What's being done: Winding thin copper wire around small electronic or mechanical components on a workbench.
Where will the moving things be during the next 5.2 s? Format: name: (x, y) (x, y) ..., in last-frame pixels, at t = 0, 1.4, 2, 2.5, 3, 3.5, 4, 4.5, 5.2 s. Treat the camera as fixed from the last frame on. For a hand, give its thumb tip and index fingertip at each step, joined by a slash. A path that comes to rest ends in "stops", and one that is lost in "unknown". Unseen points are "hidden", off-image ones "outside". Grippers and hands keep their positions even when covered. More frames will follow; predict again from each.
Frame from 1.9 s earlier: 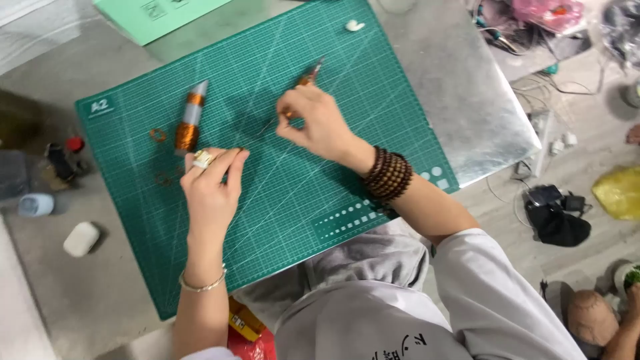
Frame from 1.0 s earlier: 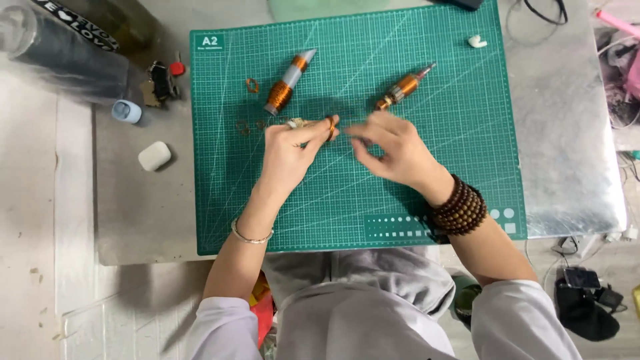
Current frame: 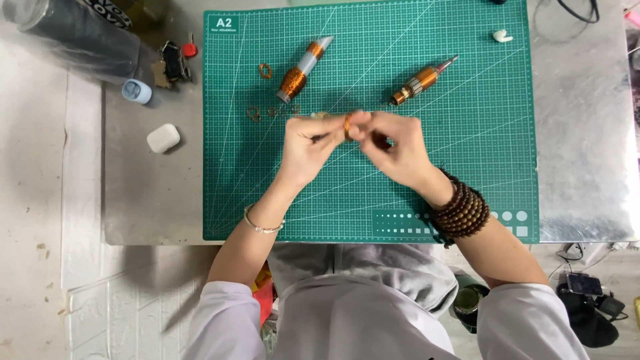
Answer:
coil of thin copper wire: (347, 127) (339, 118) (345, 127) (309, 99) (283, 83) (352, 121) (373, 159) (334, 105) (333, 121)
left hand: (358, 127)/(365, 117) (344, 114)/(348, 104) (353, 127)/(355, 117) (313, 89)/(320, 81) (287, 78)/(290, 66) (357, 124)/(366, 122) (374, 166)/(380, 162) (337, 107)/(345, 96) (341, 117)/(348, 111)
right hand: (360, 130)/(358, 142) (353, 142)/(360, 91) (347, 143)/(347, 112) (355, 130)/(346, 128) (343, 165)/(338, 169) (391, 117)/(383, 117) (391, 93)/(384, 95) (347, 141)/(335, 145) (363, 131)/(351, 136)

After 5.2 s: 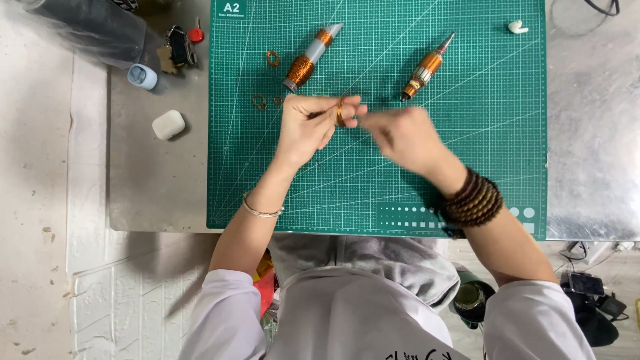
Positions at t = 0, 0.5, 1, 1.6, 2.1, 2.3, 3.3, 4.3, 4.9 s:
coil of thin copper wire: (340, 112) (312, 79) (326, 93) (345, 102) (343, 114) (332, 95) (341, 102) (340, 130) (345, 107)
copper-wound motor armature: (425, 70) (422, 72) (416, 73) (416, 73) (416, 73) (416, 73) (375, 56) (311, 55) (304, 87)
left hand: (348, 108)/(356, 101) (316, 77)/(322, 68) (328, 94)/(331, 81) (348, 107)/(349, 100) (348, 117)/(353, 104) (336, 99)/(340, 88) (342, 103)/(341, 108) (349, 127)/(358, 125) (340, 109)/(348, 116)
right hand: (370, 123)/(358, 128) (412, 158)/(405, 166) (329, 124)/(330, 134) (354, 121)/(351, 122) (358, 102)/(349, 115) (338, 137)/(335, 136) (349, 108)/(353, 111) (361, 117)/(357, 128) (365, 133)/(359, 138)

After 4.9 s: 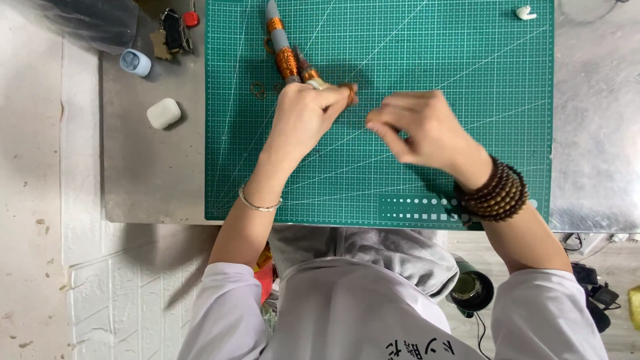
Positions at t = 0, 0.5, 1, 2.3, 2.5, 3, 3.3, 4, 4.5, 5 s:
coil of thin copper wire: (350, 95) (335, 85) (359, 129) (328, 106) (332, 138) (308, 78) (336, 55) outside (399, 67) (382, 65)
copper-wound motor armature: (308, 73) (309, 76) (317, 84) (310, 84) (311, 97) (313, 133) (327, 129) (337, 154) (328, 143) (328, 143)
left hand: (344, 97)/(352, 104) (341, 83)/(349, 73) (363, 131)/(371, 126) (326, 105)/(337, 100) (334, 143)/(340, 138) (310, 67)/(328, 54) (337, 44)/(361, 35) outside (405, 71)/(373, 94) (390, 56)/(397, 80)
right hand: (371, 122)/(365, 128) (359, 130)/(350, 138) (394, 74)/(387, 83) (363, 124)/(352, 130) (346, 99)/(348, 103) (345, 131)/(337, 131) (404, 88)/(402, 95) (463, 61)/(447, 73) (462, 64)/(448, 75) (391, 109)/(381, 117)

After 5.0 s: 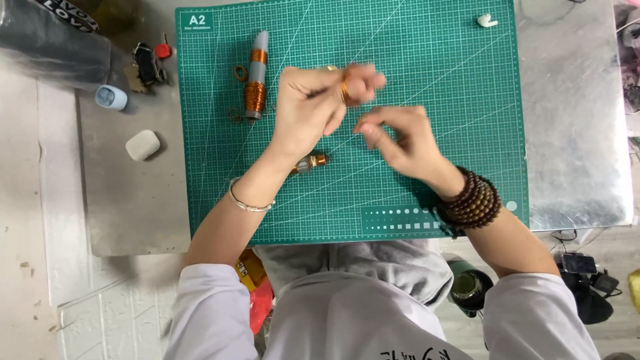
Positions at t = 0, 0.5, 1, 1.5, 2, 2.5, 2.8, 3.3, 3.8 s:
coil of thin copper wire: (347, 87) (343, 143) (313, 90) (337, 165) (322, 93) (332, 148) (324, 128) (330, 117) (348, 109)
copper-wound motor armature: (305, 164) (305, 152) (304, 141) (301, 153) (299, 164) stops
left hand: (353, 78)/(363, 101) (350, 146)/(352, 150) (317, 90)/(320, 73) (344, 166)/(349, 168) (325, 103)/(332, 100) (333, 153)/(343, 153) (319, 130)/(342, 126) (328, 114)/(340, 128) (339, 109)/(347, 117)
right hand: (363, 127)/(355, 134) (365, 115)/(363, 122) (339, 156)/(334, 159) (350, 128)/(342, 137) (330, 150)/(322, 159) (351, 120)/(348, 123) (353, 113)/(349, 119) (356, 112)/(347, 107) (355, 110)/(345, 117)

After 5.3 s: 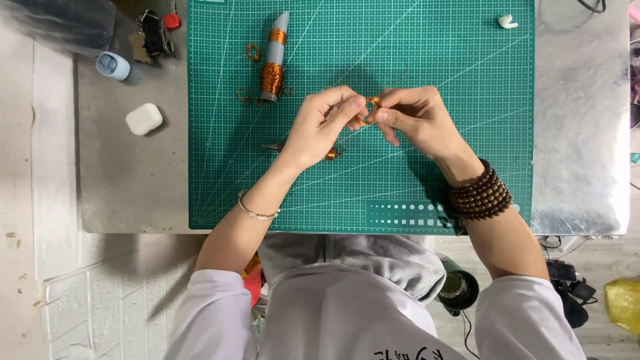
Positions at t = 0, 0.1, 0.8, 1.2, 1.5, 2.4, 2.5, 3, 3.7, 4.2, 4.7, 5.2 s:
coil of thin copper wire: (369, 111) (378, 100) (400, 88) (409, 88) (422, 82) (419, 91) (421, 87) (416, 85) (417, 80) (419, 80) (417, 78) (413, 95)
left hand: (362, 98)/(367, 116) (371, 113)/(381, 105) (348, 106)/(355, 98) (330, 93)/(344, 90) (332, 100)/(346, 96) (362, 125)/(381, 120) (367, 129)/(382, 124) (373, 133)/(355, 128) (346, 109)/(348, 100) (375, 137)/(368, 118) (378, 135)/(371, 133) (363, 103)/(353, 119)
right hand: (376, 110)/(375, 123) (387, 102)/(381, 113) (408, 91)/(395, 99) (416, 85)/(403, 99) (426, 80)/(417, 94) (423, 90)/(409, 95) (424, 87)/(412, 95) (423, 85)/(410, 94) (423, 80)/(410, 93) (423, 83)/(412, 93) (423, 80)/(412, 90) (416, 92)/(406, 110)

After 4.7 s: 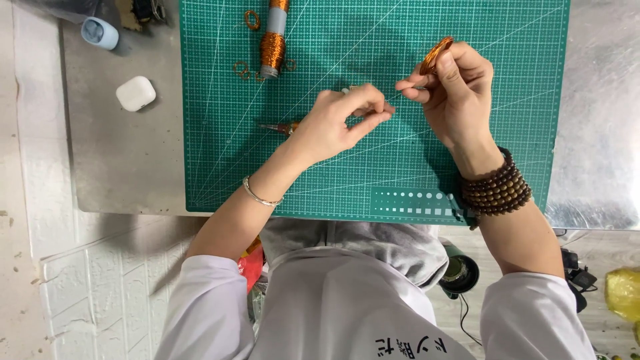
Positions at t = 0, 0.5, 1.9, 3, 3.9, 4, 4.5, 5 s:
coil of thin copper wire: (435, 56) (431, 76) (461, 34) (475, 35) (465, 32) (450, 38) (393, 78) (364, 51)
copper-wound motor armature: (291, 127) (291, 127) (291, 127) (399, 156) (460, 162) stops
left hand: (388, 119)/(380, 117) (373, 83)/(361, 100) (344, 124)/(348, 119) (329, 70)/(334, 70) (313, 101)/(305, 135) (307, 103)/(320, 119) (388, 86)/(398, 95) (355, 62)/(380, 25)
right hand: (442, 58)/(429, 70) (434, 72)/(421, 92) (473, 41)/(462, 45) (487, 30)/(471, 29) (473, 35)/(451, 45) (460, 39)/(438, 52) (395, 75)/(382, 85) (389, 89)/(375, 90)

